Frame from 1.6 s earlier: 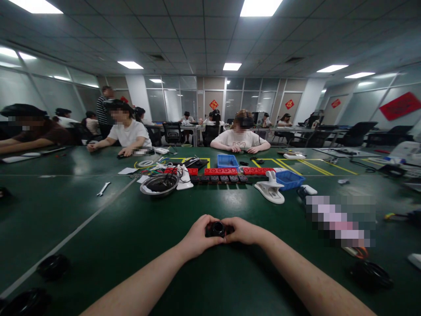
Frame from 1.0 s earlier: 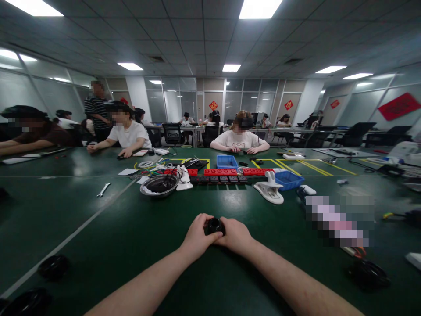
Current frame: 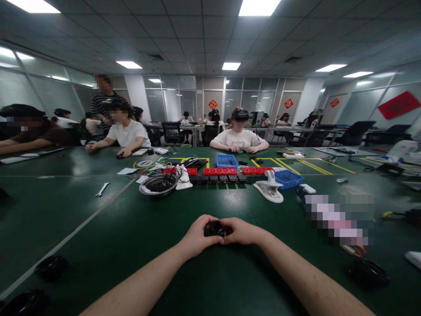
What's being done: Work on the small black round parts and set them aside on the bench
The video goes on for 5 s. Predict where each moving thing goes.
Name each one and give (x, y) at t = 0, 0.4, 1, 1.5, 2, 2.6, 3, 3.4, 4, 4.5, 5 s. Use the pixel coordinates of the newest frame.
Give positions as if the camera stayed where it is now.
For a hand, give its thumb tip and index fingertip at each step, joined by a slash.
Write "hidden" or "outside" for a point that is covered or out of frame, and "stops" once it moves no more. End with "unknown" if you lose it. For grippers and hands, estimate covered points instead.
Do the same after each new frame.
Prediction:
right hand: (222, 244)/(217, 233) (217, 243)/(219, 230) (221, 245)/(216, 232) (222, 244)/(217, 234) (216, 240)/(219, 229) (221, 241)/(216, 230) (223, 244)/(214, 230) (221, 247)/(219, 231) (212, 237)/(221, 228) (221, 246)/(213, 221) (214, 238)/(214, 224)

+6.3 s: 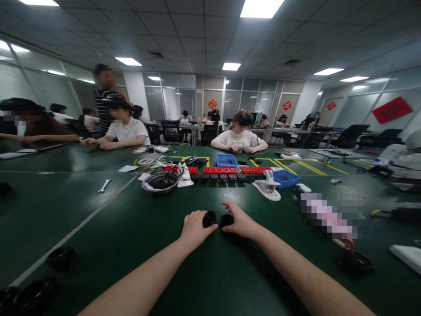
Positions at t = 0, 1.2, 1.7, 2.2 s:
black plastic ring: (227, 220) hidden hidden (385, 268)
black round threaded insert: (210, 219) (227, 221) stops
left hand: (217, 225)/(209, 216) (204, 221)/(205, 217) stops

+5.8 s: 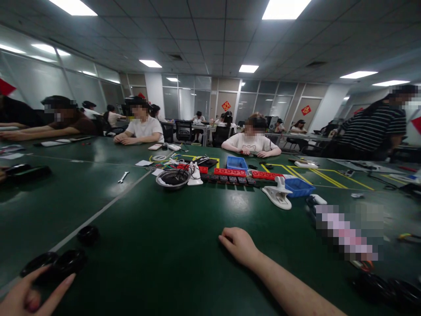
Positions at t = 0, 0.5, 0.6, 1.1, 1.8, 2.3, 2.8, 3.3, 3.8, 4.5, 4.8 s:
black round fitting with collar: (70, 262) (125, 250) (134, 249) (170, 241) (231, 224) (229, 223) (229, 222) (231, 228) stops
right hand: (221, 236)/(224, 243) (221, 236)/(224, 243) (221, 236)/(224, 243) (221, 236)/(224, 243) (242, 219)/(237, 218) (235, 240)/(230, 224) (231, 230)/(235, 225) (234, 247)/(228, 224) (234, 245)/(229, 230) (230, 234)/(235, 229) (232, 242)/(229, 228)

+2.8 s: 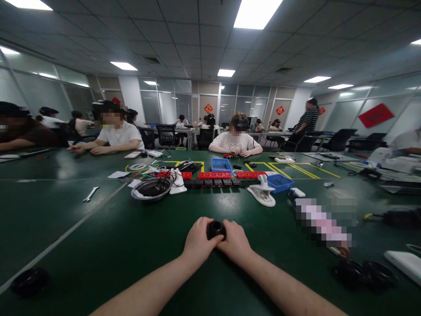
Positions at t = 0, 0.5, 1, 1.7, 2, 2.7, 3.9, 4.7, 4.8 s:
left hand: (219, 236)/(215, 224) (219, 248)/(220, 232) (221, 245)/(221, 232) (222, 244)/(215, 229) (221, 246)/(221, 231) (222, 246)/(222, 230) (220, 246)/(222, 227) (222, 247)/(223, 229) (222, 248)/(222, 230)
right hand: (219, 238)/(222, 233) (222, 258)/(214, 233) (222, 256)/(216, 239) (217, 244)/(222, 237) (219, 253)/(215, 237) (223, 252)/(217, 239) (222, 252)/(216, 236) (222, 250)/(219, 239) (221, 251)/(222, 239)

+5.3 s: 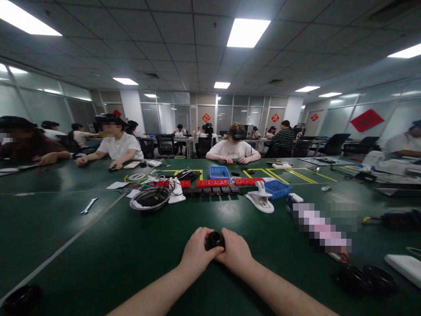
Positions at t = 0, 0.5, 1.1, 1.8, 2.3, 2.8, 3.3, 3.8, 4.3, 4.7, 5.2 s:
left hand: (220, 249)/(215, 237) (220, 255)/(220, 239) (221, 255)/(221, 238) (221, 253)/(217, 239) (221, 257)/(221, 239) (221, 258)/(220, 241) (218, 250)/(216, 235) (223, 257)/(222, 241) (220, 258)/(222, 236) (223, 258)/(223, 240) (220, 255)/(219, 238)
right hand: (217, 251)/(221, 241) (221, 261)/(216, 248) (222, 260)/(217, 248) (214, 261)/(220, 244) (225, 262)/(219, 250) (223, 263)/(220, 250) (214, 253)/(221, 242) (221, 263)/(219, 249) (225, 261)/(218, 250) (224, 263)/(219, 249) (217, 266)/(216, 241)

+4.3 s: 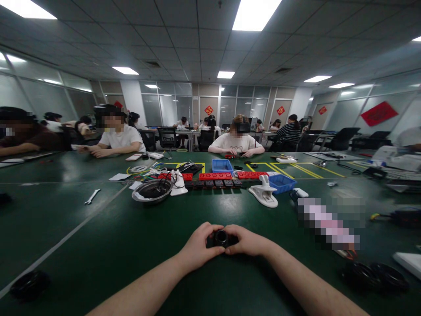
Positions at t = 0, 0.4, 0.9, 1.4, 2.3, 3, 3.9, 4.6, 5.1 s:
right hand: (228, 253)/(220, 243) (226, 255)/(221, 242) (220, 258)/(218, 234) (227, 252)/(221, 242) (218, 250)/(223, 238) (227, 255)/(217, 239) (226, 255)/(220, 240) (225, 259)/(219, 238) (227, 255)/(222, 244)

